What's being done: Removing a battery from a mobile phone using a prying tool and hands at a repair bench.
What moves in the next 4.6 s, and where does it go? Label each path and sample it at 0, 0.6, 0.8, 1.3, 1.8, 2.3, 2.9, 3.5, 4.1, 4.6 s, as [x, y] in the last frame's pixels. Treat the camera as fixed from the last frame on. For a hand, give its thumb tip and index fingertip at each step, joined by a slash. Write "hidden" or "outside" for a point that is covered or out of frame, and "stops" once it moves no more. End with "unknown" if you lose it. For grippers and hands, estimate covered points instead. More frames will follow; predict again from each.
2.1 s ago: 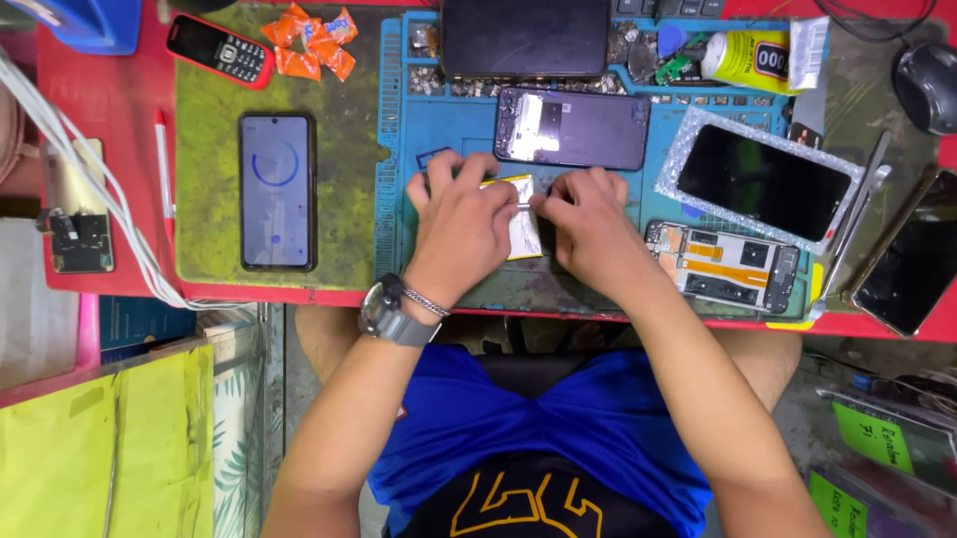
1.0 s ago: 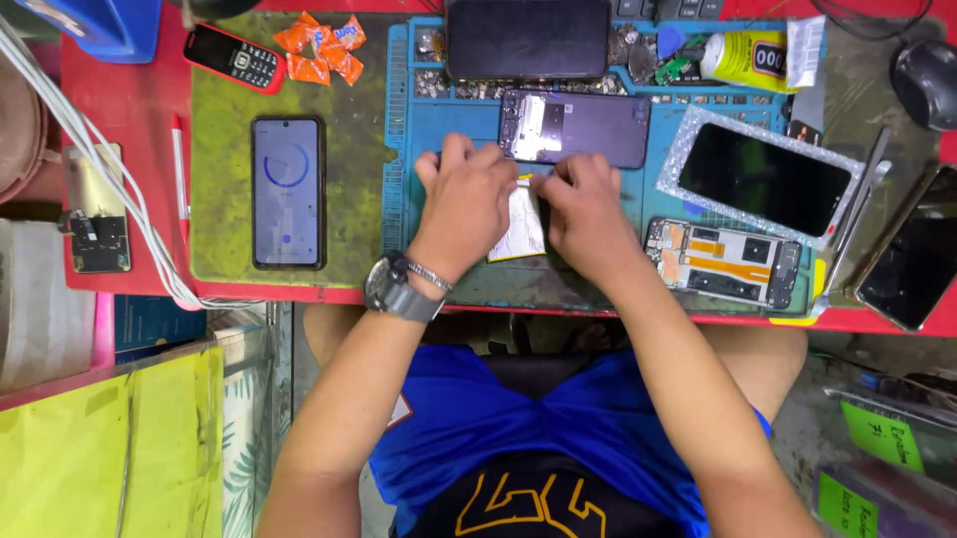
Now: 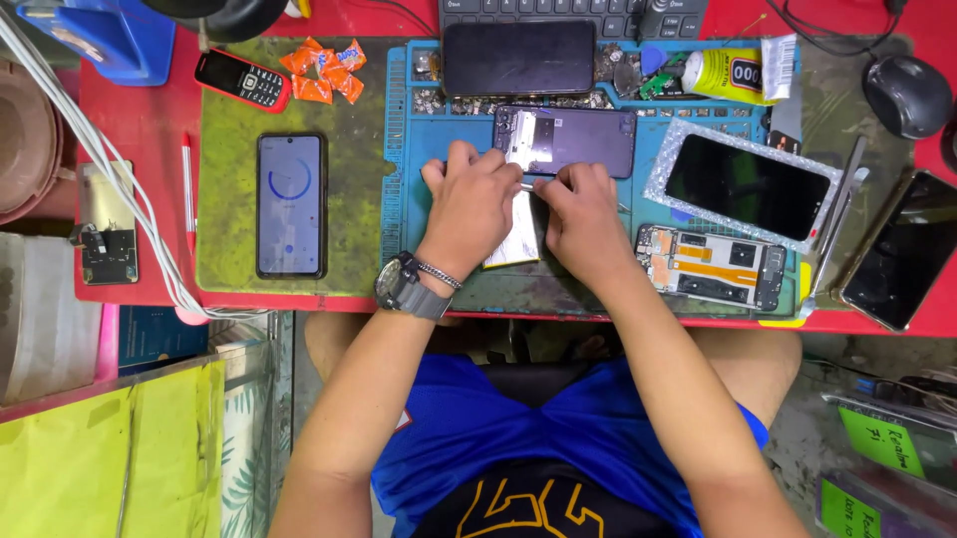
thin metal prying tool: [531, 187] [530, 227] [523, 194] [518, 217] [514, 240] [509, 262] [499, 244] [501, 260] [496, 232] [495, 215]
left hand: [517, 182]/[516, 189] [505, 232]/[504, 238] [502, 197]/[504, 203] [499, 209]/[501, 213] [497, 248]/[500, 255] [490, 265]/[494, 270] [488, 252]/[487, 258] [490, 260]/[487, 263] [487, 235]/[485, 240] [483, 216]/[482, 225]
right hand: [554, 197]/[538, 196] [544, 235]/[538, 239] [542, 203]/[531, 205] [537, 217]/[529, 218] [537, 253]/[540, 257] [534, 268]/[531, 275] [522, 247]/[521, 251] [524, 259]/[526, 263] [519, 229]/[521, 238] [517, 227]/[513, 226]

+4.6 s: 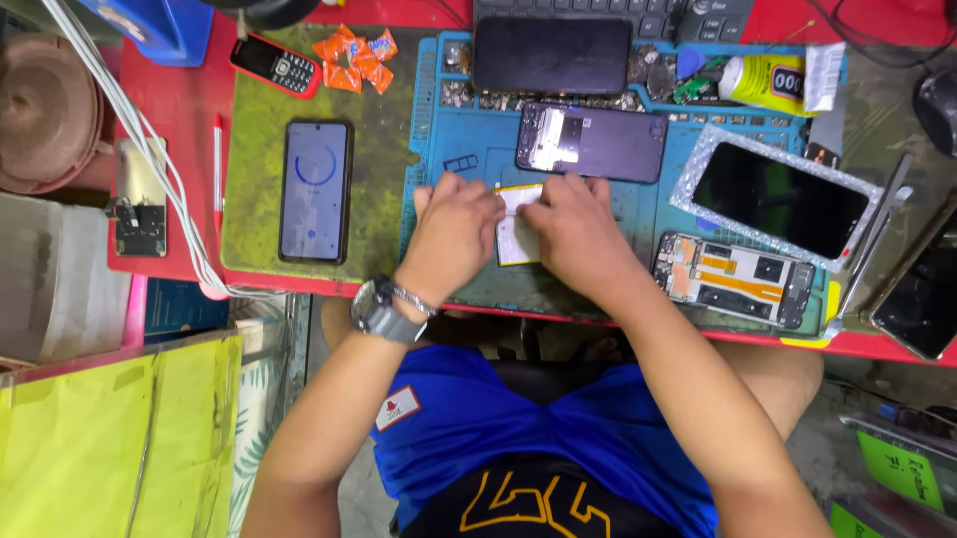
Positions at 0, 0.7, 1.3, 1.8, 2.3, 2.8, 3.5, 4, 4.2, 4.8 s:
silver phone battery with yellow edges: [520, 224] [520, 224] [520, 224] [520, 224] [520, 224] [520, 224] [509, 221] [503, 220] [503, 232] [498, 228]
thin metal prying tool: [516, 211] [516, 193] [516, 219] [515, 240] [515, 248] [523, 233] [497, 252] [489, 237] [492, 198] [489, 228]
left hand: [504, 212]/[502, 220] [505, 193]/[503, 201] [502, 201]/[501, 206] [505, 242]/[505, 245] [504, 251]/[503, 252] [486, 236]/[497, 227] [497, 271]/[502, 199] [504, 273]/[485, 168] stops
right hand: [537, 224]/[533, 224] [539, 204]/[541, 207] [539, 212]/[537, 213] [542, 248]/[542, 249] [541, 250]/[539, 254] [543, 239]/[540, 238] [522, 248]/[516, 258] [510, 235]/[520, 246] [518, 206]/[517, 215] [513, 224]/[515, 235]

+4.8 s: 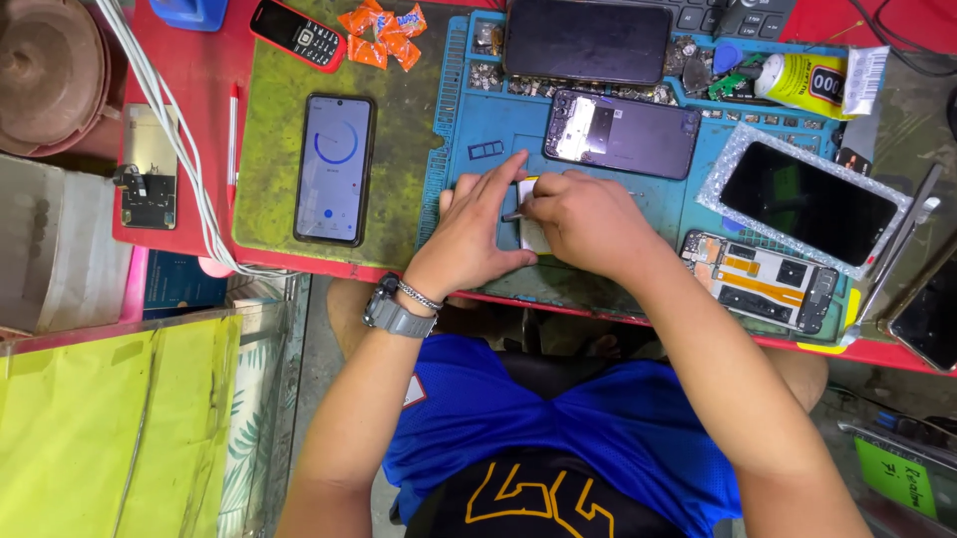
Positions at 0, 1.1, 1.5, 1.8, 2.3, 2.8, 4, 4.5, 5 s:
silver phone battery with yellow edges: [537, 217] [548, 212] [553, 213] stops
thin metal prying tool: [516, 217] [532, 247] [551, 224] [560, 215] [586, 220] [589, 237] [587, 245] [579, 245] [580, 224]
left hand: [531, 266]/[523, 155] [517, 265]/[534, 168] stops
right hand: [542, 214]/[542, 226] [556, 242]/[546, 247] [573, 219]/[558, 224] [583, 215]/[569, 220] [613, 215]/[600, 223] [606, 229]/[599, 236] [598, 238]/[593, 241] [595, 239]/[591, 243] [594, 221]/[585, 228]

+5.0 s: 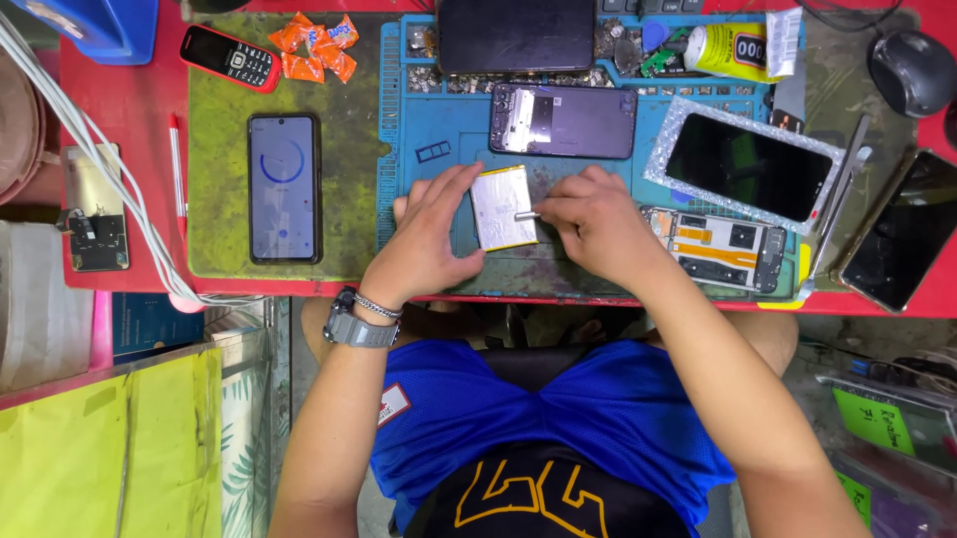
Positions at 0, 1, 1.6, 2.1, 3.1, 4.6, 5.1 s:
silver phone battery with yellow edges: [504, 208] [504, 208] [501, 207] [505, 207] [530, 239] [523, 250] [516, 245]
thin metal prying tool: [532, 215] [522, 169] [503, 241] [535, 224] [543, 262] [534, 226] [531, 256]
left hand: [478, 261]/[480, 168] [479, 261]/[481, 169] [478, 261]/[482, 171] [514, 261]/[501, 165] [533, 296]/[530, 186] [536, 297]/[528, 200] [539, 294]/[521, 196]
right hand: [545, 210]/[538, 218] [537, 171]/[527, 175] [526, 238]/[515, 246] [563, 233]/[546, 234] [560, 263]/[549, 264] [548, 223]/[556, 224] [541, 258]/[543, 259]

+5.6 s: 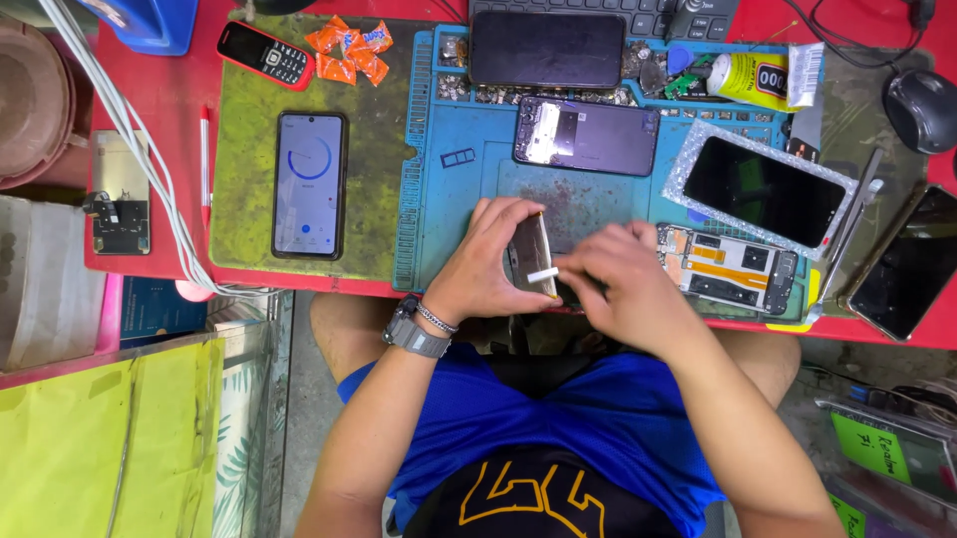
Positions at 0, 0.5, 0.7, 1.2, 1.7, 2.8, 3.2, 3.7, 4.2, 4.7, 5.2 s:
silver phone battery with yellow edges: [537, 254] [537, 247] [538, 245] [539, 244] [545, 242] [537, 245] [551, 245] [557, 223] [532, 216] [529, 213] [525, 212]
thin metal prying tool: [549, 272] [554, 276] [544, 242] [548, 274] [573, 214] [594, 225] [611, 254] [610, 256] [558, 234] [548, 246] [537, 249]
left hand: [560, 306]/[543, 207] [560, 297]/[539, 197] [556, 292]/[540, 197] [556, 295]/[543, 196] [556, 291]/[526, 196] [533, 295]/[531, 197] [551, 291]/[570, 188] [558, 268]/[532, 220] [529, 258]/[522, 186] [518, 262]/[520, 176] [520, 260]/[522, 176]
right hand: [556, 275]/[559, 277] [565, 274]/[561, 275] [552, 245]/[552, 245] [561, 271]/[564, 275] [586, 221]/[579, 216] [610, 239]/[600, 226] [621, 270]/[616, 253] [618, 270]/[615, 253] [586, 232]/[573, 238] [578, 242]/[561, 251] [565, 242]/[552, 253]

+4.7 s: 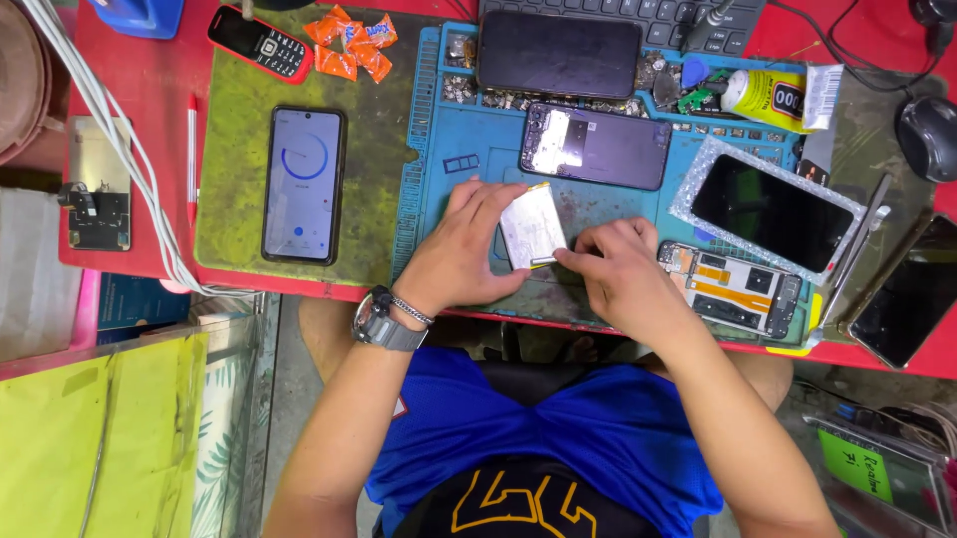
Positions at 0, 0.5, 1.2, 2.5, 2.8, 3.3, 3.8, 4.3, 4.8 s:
silver phone battery with yellow edges: [532, 227] [528, 227] [532, 234] [535, 250] [537, 251] [443, 242] [438, 230] stops
thin metal prying tool: [549, 260] [537, 262] [525, 204] [870, 268] stops
opened phone chassis with orange flex cables: [728, 290] [728, 290] [728, 290] [723, 289] [724, 286] [600, 265] [579, 267] [595, 206] [583, 234]
left hand: [518, 276]/[524, 189] [520, 275]/[527, 189] [525, 281]/[530, 193] [531, 296]/[529, 212] [533, 295]/[531, 217] [455, 289]/[426, 207] [521, 291]/[524, 242] [549, 219]/[544, 173] [540, 227]/[547, 196]
right hand: [581, 257]/[562, 266] [567, 257]/[553, 267] [550, 217]/[539, 218] [708, 327]/[712, 311] [708, 322]/[712, 322] [576, 301]/[581, 299] [591, 325]/[625, 252] [570, 267]/[635, 220] [593, 274]/[604, 230]

